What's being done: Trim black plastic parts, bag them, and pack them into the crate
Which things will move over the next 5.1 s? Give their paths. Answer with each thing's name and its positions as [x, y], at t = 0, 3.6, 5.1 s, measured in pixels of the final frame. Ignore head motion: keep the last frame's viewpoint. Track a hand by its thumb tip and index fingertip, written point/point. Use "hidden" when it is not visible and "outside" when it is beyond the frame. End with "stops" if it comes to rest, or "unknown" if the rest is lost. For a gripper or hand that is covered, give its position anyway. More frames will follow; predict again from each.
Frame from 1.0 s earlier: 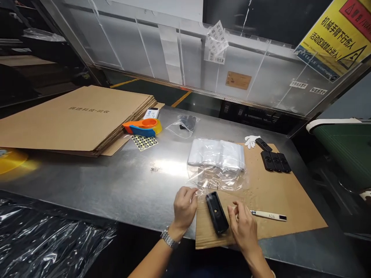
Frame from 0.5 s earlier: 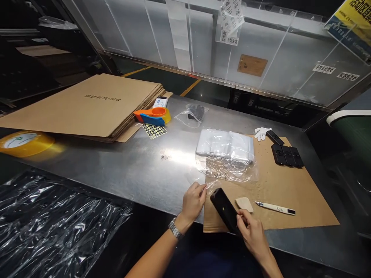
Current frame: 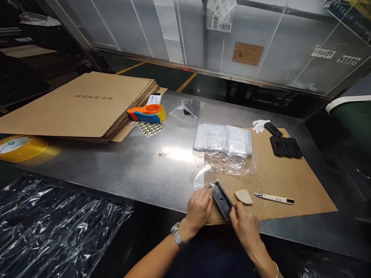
black plastic shell: hidden [285, 149] [211, 202]
beige wedge-shaped pad: [243, 196] [243, 196] [221, 206]
right hand: [235, 209]/[233, 213] [292, 163]/[295, 147] [224, 219]/[224, 195]

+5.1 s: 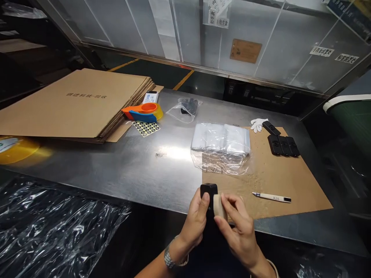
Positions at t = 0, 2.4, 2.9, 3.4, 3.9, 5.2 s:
black plastic shell: [209, 204] [188, 201] [201, 197] [203, 193] [198, 194] [191, 196]
beige wedge-shaped pad: [219, 208] [230, 198] stops
cream-handled trimming knife: [272, 197] hidden [273, 199] [255, 208] [216, 245] [216, 242]
left hand: [208, 191]/[215, 188] [188, 187]/[195, 189] [197, 186]/[211, 190] [193, 180]/[212, 185] [185, 181]/[209, 186] [176, 193]/[198, 185]
right hand: [221, 221]/[222, 197] [253, 184]/[250, 176] [276, 203]/[270, 195] [253, 207]/[252, 209] [210, 235]/[210, 252] [212, 237]/[210, 252]

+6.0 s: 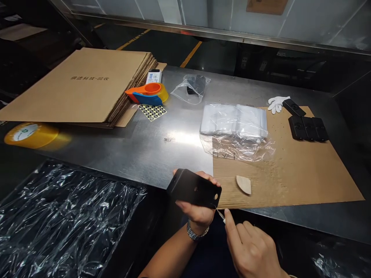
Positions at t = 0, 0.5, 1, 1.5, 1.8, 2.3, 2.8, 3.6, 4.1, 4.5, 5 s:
black plastic shell: [195, 189] [201, 180] [207, 182] [206, 185] [208, 184] [213, 184] [214, 182] [228, 195] [234, 204] [234, 215] [238, 222]
cream-handled trimming knife: [228, 226] [237, 211] [246, 216] [247, 218] [248, 218] [252, 219] [243, 233] [272, 193] [281, 183] stops
left hand: [176, 200]/[178, 170] [184, 178]/[208, 172] [192, 170]/[216, 174] [190, 175]/[217, 176] [193, 173]/[218, 176] [201, 169]/[222, 174] [202, 173]/[222, 175] [224, 177]/[240, 188] [231, 185]/[247, 198] [240, 193]/[246, 200] [235, 196]/[252, 220]
right hand: [237, 229]/[226, 210] [245, 220]/[233, 199] [241, 216]/[235, 198] [243, 217]/[236, 203] [244, 215]/[236, 202] [244, 214]/[240, 212] [231, 219]/[229, 238] [263, 191]/[260, 180] [255, 194]/[254, 178] [226, 225]/[227, 209] [241, 203]/[234, 201]

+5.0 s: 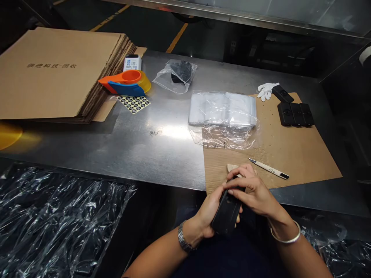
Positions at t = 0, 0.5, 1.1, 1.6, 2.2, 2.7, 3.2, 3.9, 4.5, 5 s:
black plastic shell: [228, 207] [227, 209] [226, 199] [219, 197] [219, 198] [221, 197] [221, 196] [219, 189] [220, 183] [224, 190]
left hand: [225, 183]/[242, 204] [225, 186]/[242, 212] [222, 182]/[235, 193] [212, 177]/[231, 188] [213, 178]/[231, 192] [210, 182]/[224, 181] [213, 189]/[220, 187] [211, 175]/[230, 180] [212, 167]/[221, 176] [219, 171]/[227, 178]
right hand: [230, 189]/[224, 188] [238, 181]/[231, 180] [234, 183]/[232, 187] [225, 208]/[227, 181] [246, 187]/[239, 181] [230, 181]/[226, 174] [229, 177]/[228, 184] [233, 172]/[230, 180] [220, 192]/[218, 192] [216, 197]/[220, 202]

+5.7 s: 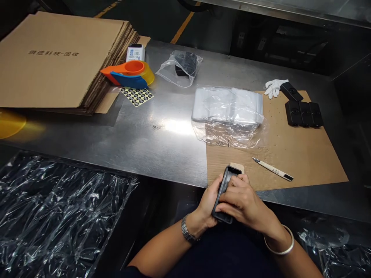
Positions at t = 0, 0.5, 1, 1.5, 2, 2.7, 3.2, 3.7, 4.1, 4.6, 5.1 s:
black plastic shell: [227, 195] [227, 200] [225, 195] [225, 194] [223, 190] [222, 164] [222, 172] [222, 172] [222, 172] [227, 170] [231, 180]
small clear plastic bag: hidden hidden hidden hidden hidden hidden [242, 132] [248, 134] [240, 139] [219, 143] [218, 157]
left hand: [226, 174]/[232, 182] [231, 179]/[241, 186] [222, 173]/[232, 180] [221, 173]/[228, 183] [218, 170]/[230, 181] [218, 160]/[216, 147] [237, 140]/[243, 131] [238, 136]/[242, 126] [229, 139]/[235, 134] [207, 150]/[211, 146] [216, 165]/[222, 161]
right hand: [216, 206]/[222, 209] [223, 198]/[225, 209] [223, 203]/[220, 205] [216, 210]/[220, 208] [235, 176]/[230, 178] [240, 138]/[238, 140] [242, 132]/[245, 137] [261, 128]/[258, 131] [250, 145]/[246, 146] [237, 178]/[235, 184] [238, 183]/[235, 188]

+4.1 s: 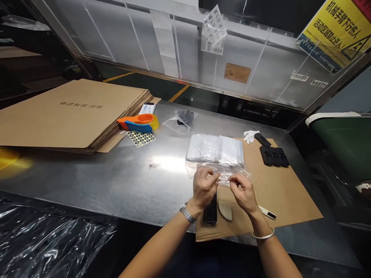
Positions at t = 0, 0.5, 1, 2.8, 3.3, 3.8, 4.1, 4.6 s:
black plastic shell: [210, 208] [215, 209] [218, 220] outside hidden hidden hidden hidden
small clear plastic bag: [224, 178] [208, 181] [206, 196] outside hidden hidden hidden hidden
black plastic shell: hidden hidden hidden outside outside outside [367, 153] [275, 137]
left hand: [216, 178]/[220, 173] [197, 189]/[201, 185] [204, 204]/[210, 200] unknown
right hand: [232, 182]/[229, 183] [225, 218]/[223, 225] [225, 223]/[223, 231] outside unknown

